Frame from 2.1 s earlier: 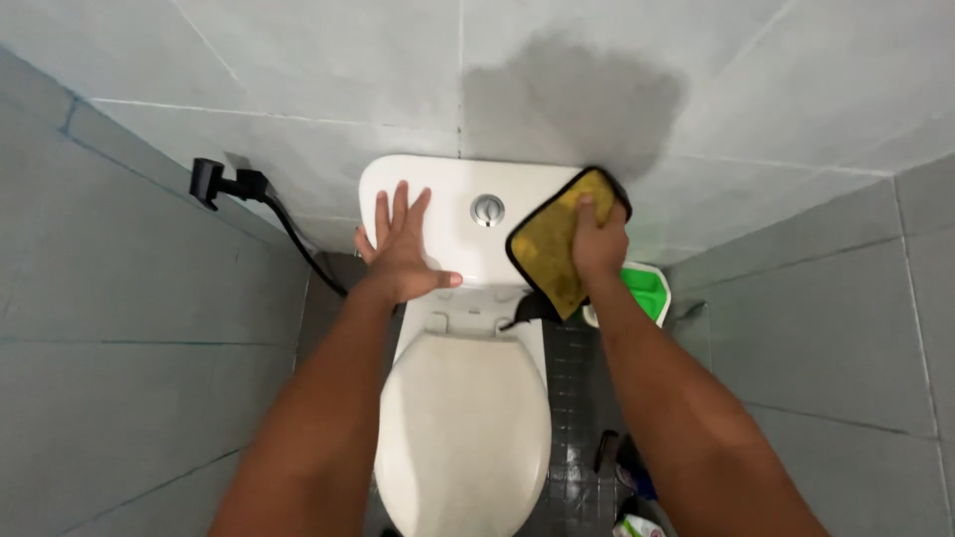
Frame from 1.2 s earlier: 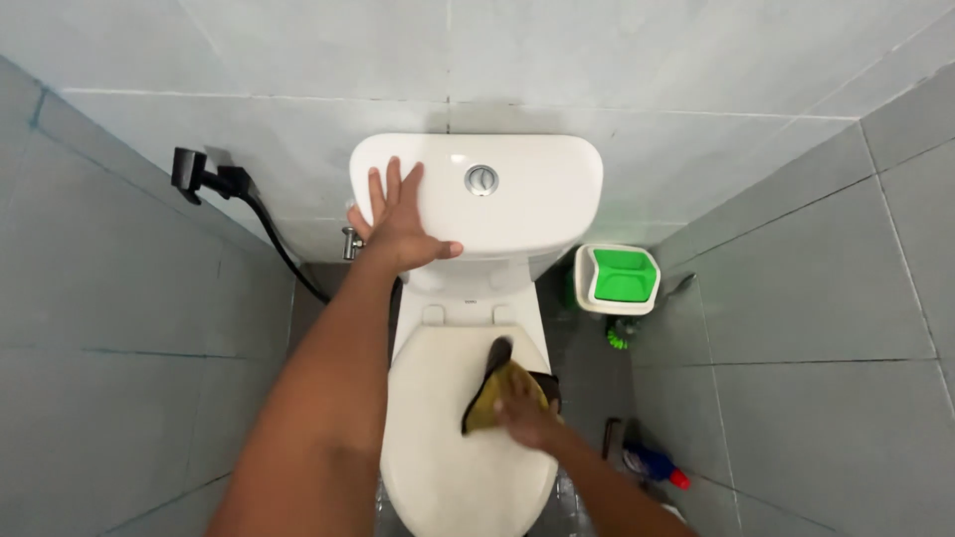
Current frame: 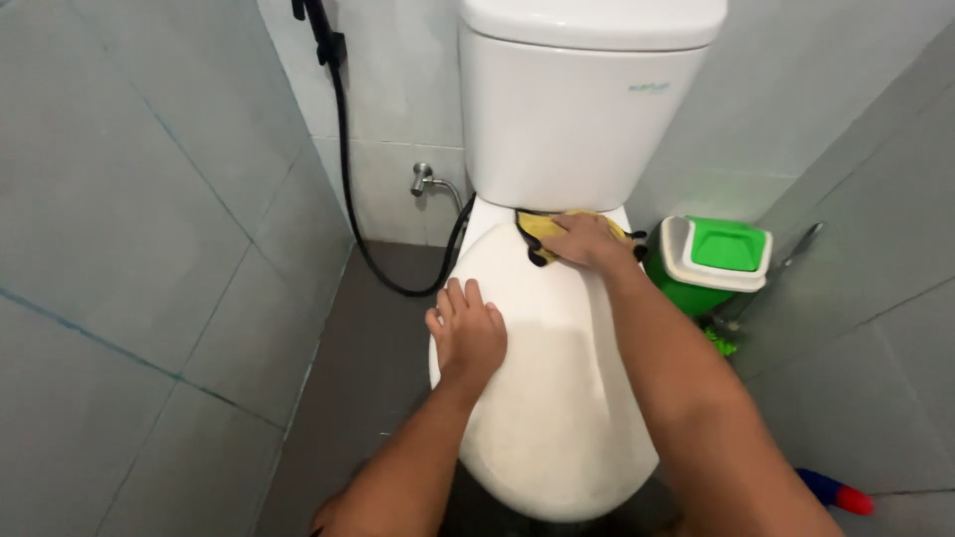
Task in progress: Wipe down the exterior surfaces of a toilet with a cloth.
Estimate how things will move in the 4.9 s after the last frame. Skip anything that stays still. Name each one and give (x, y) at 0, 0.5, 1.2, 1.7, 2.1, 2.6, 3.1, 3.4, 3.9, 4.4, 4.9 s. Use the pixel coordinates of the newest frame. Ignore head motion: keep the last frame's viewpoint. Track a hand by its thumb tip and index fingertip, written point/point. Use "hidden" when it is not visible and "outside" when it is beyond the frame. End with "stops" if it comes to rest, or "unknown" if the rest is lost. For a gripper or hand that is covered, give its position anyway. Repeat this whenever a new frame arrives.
yellow cloth with black trim: (567, 234) (592, 255) (589, 258) (586, 258) (586, 259) (583, 257) (542, 230) (526, 232) (591, 256) (612, 287) (626, 305)
left hand: (488, 306)/(471, 283) (482, 286)/(466, 278) (460, 277)/(454, 265) stops
right hand: (544, 239)/(557, 214) (591, 281)/(593, 233) (573, 264)/(603, 235) (574, 271)/(603, 239) (572, 271)/(606, 241) (567, 262)/(604, 237) (493, 230)/(517, 217) (489, 240)/(500, 220) (564, 258)/(589, 231) (582, 301)/(634, 278) (605, 299)/(656, 306)

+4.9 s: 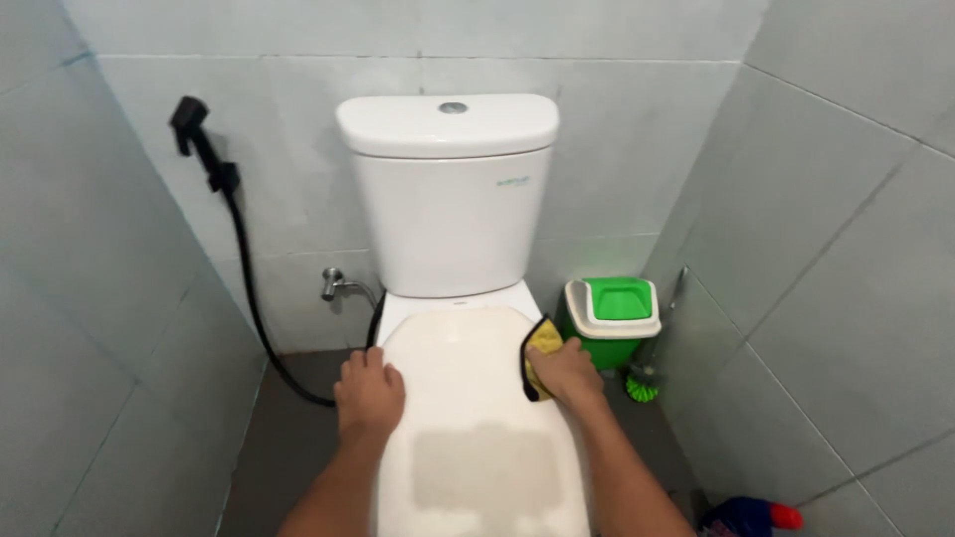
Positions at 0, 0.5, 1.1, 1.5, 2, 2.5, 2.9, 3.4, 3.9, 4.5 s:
yellow cloth with black trim: (545, 355) (545, 358) (540, 355) (544, 358) (516, 349) (492, 399) (480, 367) (466, 352) (510, 361) (448, 318)
right hand: (525, 354)/(571, 351) (538, 346)/(557, 352) (541, 345)/(555, 359) (539, 348)/(558, 355) (475, 372)/(498, 326) (489, 444)/(494, 425) (460, 379)/(481, 332) (443, 346)/(461, 305) (476, 353)/(504, 309) (443, 283)/(453, 282)

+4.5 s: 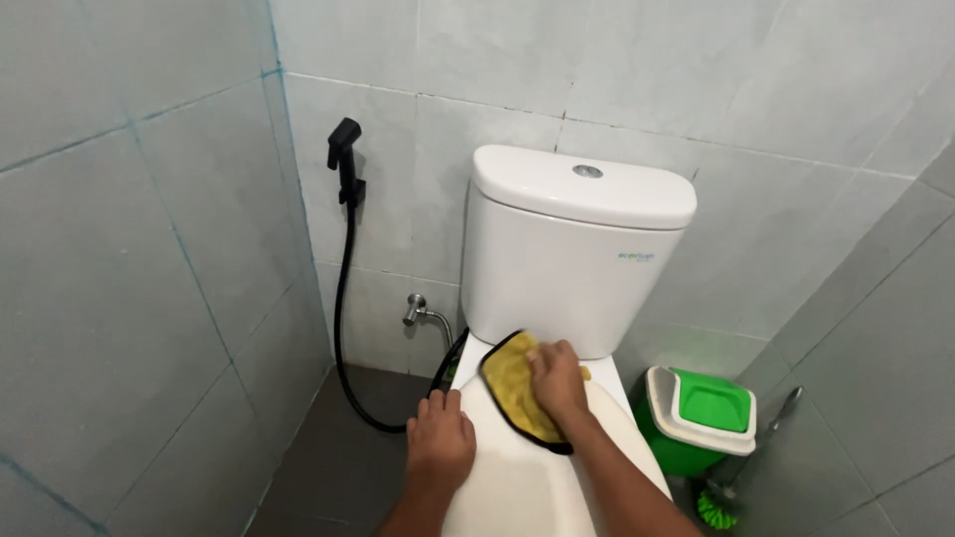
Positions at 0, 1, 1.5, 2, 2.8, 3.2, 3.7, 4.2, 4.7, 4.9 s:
yellow cloth with black trim: (525, 386) (568, 251) (625, 262) (576, 427) (571, 450) (583, 422) stops
right hand: (530, 350)/(538, 350) (522, 255)/(567, 218) (622, 273)/(652, 230) (540, 415)/(561, 378) (540, 450)/(540, 410) (557, 400)/(568, 371) (558, 405)/(569, 375) (555, 400)/(567, 371) stops

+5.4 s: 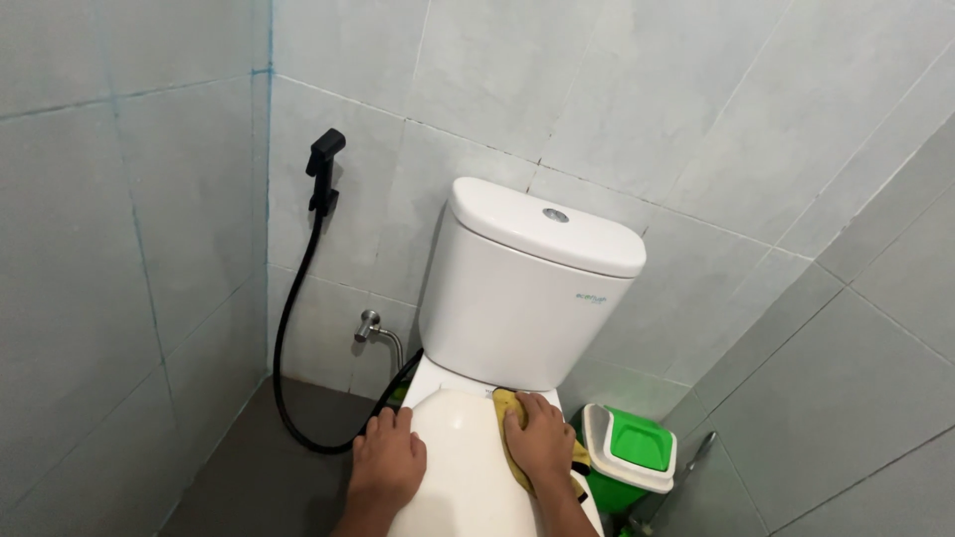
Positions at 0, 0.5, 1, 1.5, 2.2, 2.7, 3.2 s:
yellow cloth with black trim: (528, 437) (528, 439) (528, 444) (543, 450) (547, 457) (543, 458) (550, 469)
right hand: (510, 413)/(521, 393) (511, 414)/(520, 395) (516, 420)/(517, 400) (535, 418)/(545, 409) (543, 426)/(555, 423) (540, 426)/(550, 427) (546, 428)/(555, 440)

